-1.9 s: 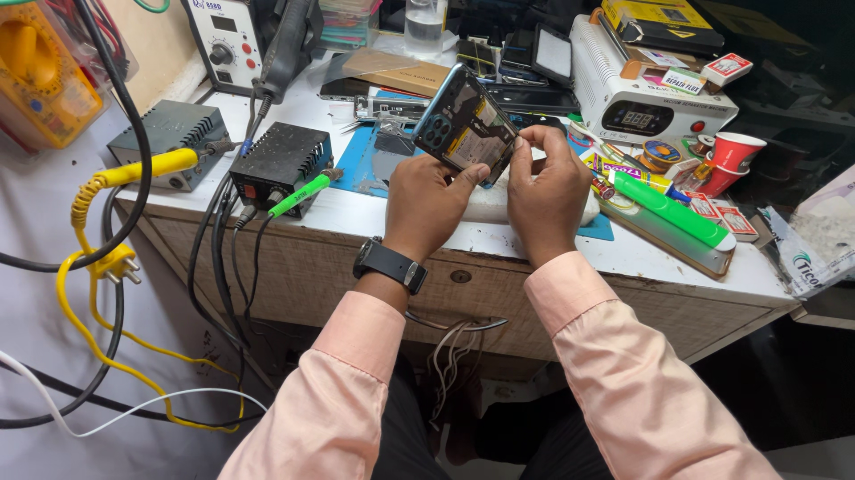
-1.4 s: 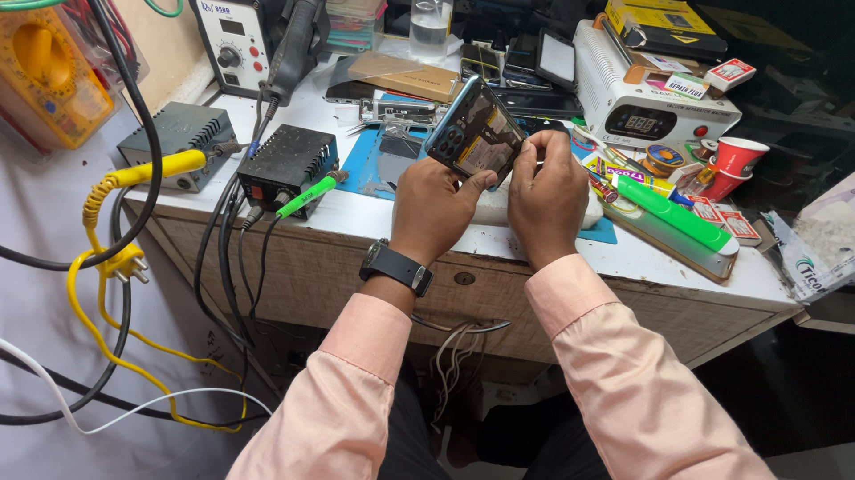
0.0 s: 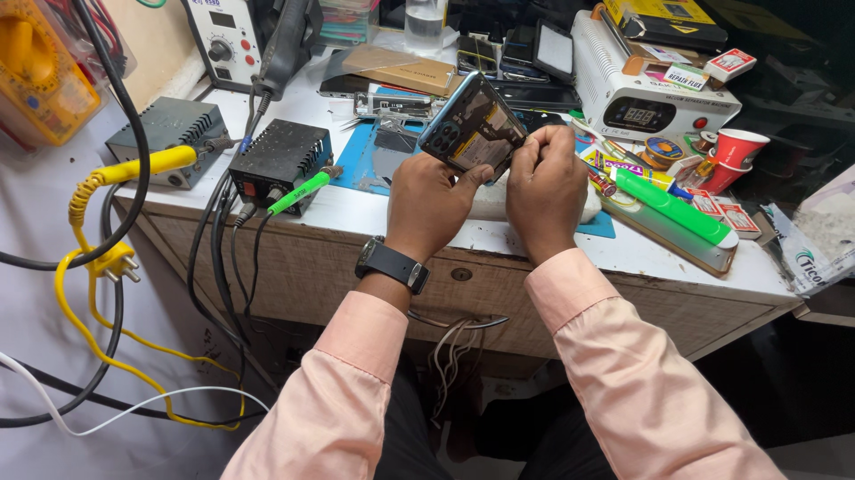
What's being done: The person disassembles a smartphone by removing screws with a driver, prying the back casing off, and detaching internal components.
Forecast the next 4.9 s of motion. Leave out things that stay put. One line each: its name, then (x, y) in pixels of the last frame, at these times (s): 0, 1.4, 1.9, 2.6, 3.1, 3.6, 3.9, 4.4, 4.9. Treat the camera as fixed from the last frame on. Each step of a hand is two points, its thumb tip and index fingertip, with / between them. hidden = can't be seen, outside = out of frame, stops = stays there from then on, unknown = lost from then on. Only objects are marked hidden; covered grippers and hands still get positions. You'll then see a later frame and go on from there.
smartphone with back cover removed: (473, 127) (454, 115) (453, 115) (453, 115) (439, 106) (422, 103) (421, 105) (423, 105) (428, 105)
left hand: (492, 170)/(483, 169) (479, 155)/(466, 176) (478, 157)/(467, 174) (478, 154)/(467, 172) (472, 149)/(466, 162) (455, 133)/(457, 162) stops
right hand: (531, 140)/(536, 145) (532, 146)/(528, 147) (527, 146)/(524, 146) (526, 148)/(524, 145) (519, 146)/(520, 142) (477, 170)/(486, 155) (481, 167)/(489, 163) (492, 160)/(496, 153) (487, 164)/(494, 155)

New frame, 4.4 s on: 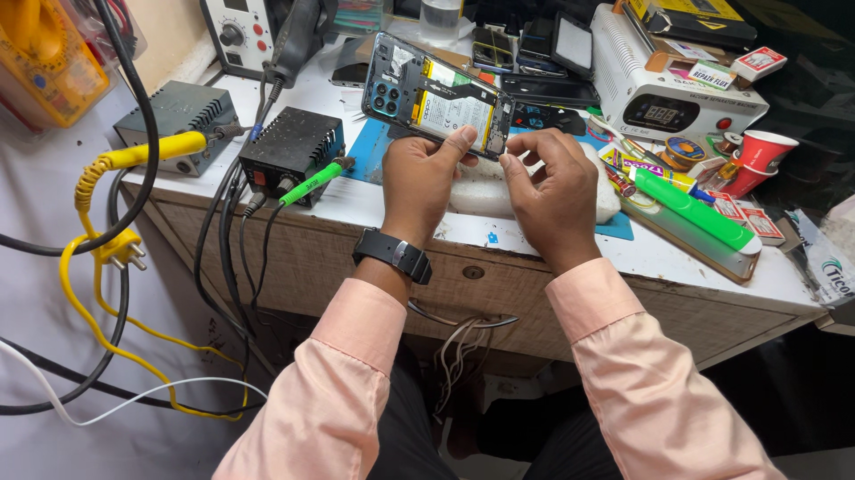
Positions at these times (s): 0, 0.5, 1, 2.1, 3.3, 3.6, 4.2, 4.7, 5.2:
smartphone with back cover removed: (438, 97) (443, 98) (443, 99) (443, 100) (439, 117) (437, 119) (432, 110) (430, 109) (433, 102)
right hand: (507, 157)/(511, 149) (502, 161)/(509, 151) (504, 159)/(509, 151) (507, 157)/(506, 150) (521, 166)/(504, 158) (518, 167)/(502, 160) (507, 171)/(495, 166) (493, 165)/(494, 163) (492, 169)/(494, 170)

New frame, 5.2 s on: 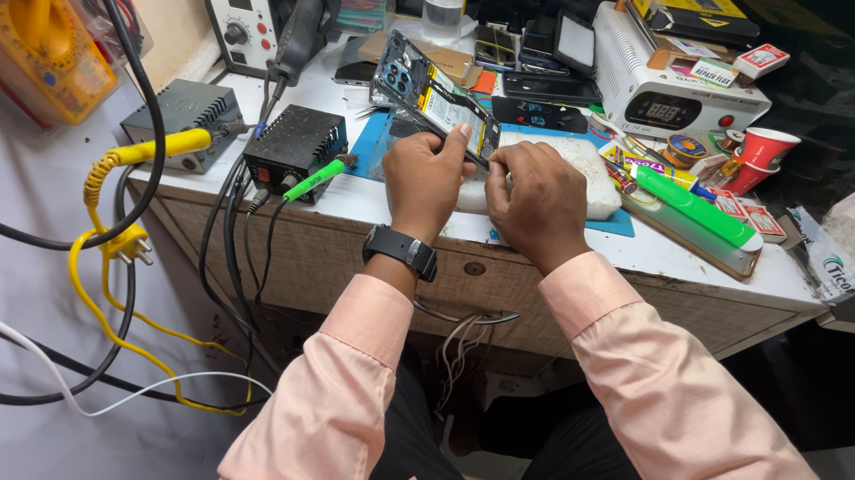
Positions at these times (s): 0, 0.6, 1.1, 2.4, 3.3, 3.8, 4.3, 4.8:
right hand: (495, 166)/(497, 168) (493, 166)/(501, 165) (492, 168)/(502, 167) (504, 156)/(499, 149) (498, 162)/(497, 159) (492, 168)/(501, 168) (493, 167)/(502, 168) (518, 149)/(523, 153)

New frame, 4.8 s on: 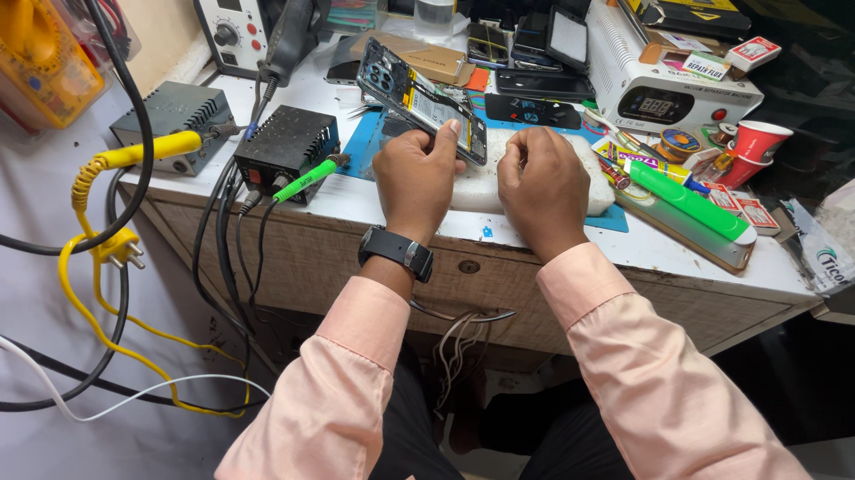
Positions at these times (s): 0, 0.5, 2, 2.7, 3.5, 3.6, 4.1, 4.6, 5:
smartphone with back cover removed: (422, 101) (425, 93) (447, 95) (450, 91) (457, 91) stops
left hand: (456, 121)/(457, 159) (457, 123)/(456, 159) (473, 135)/(469, 160) (470, 133)/(469, 154) (475, 136)/(472, 153) (474, 136)/(474, 152) stops
right hand: (511, 147)/(516, 151) (519, 143)/(514, 141) (502, 153)/(506, 155) (503, 157)/(511, 158) (524, 136)/(532, 127) (525, 137)/(533, 128) (526, 138)/(530, 134) stops

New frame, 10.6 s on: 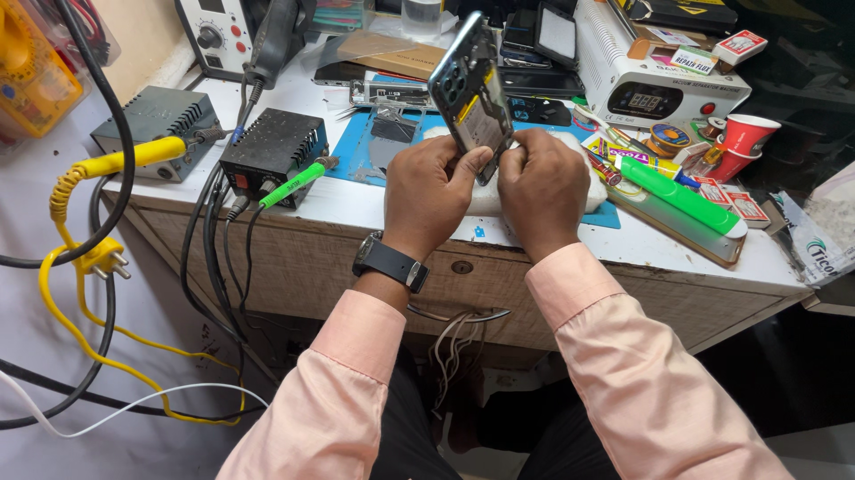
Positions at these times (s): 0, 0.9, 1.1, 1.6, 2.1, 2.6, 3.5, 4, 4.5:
right hand: (519, 146)/(516, 144) (522, 149)/(535, 127) (520, 146)/(535, 127) (526, 145)/(537, 126) (529, 144)/(548, 118) (530, 143)/(555, 121) (533, 144)/(556, 123) (530, 148)/(549, 126) (522, 147)/(538, 137)

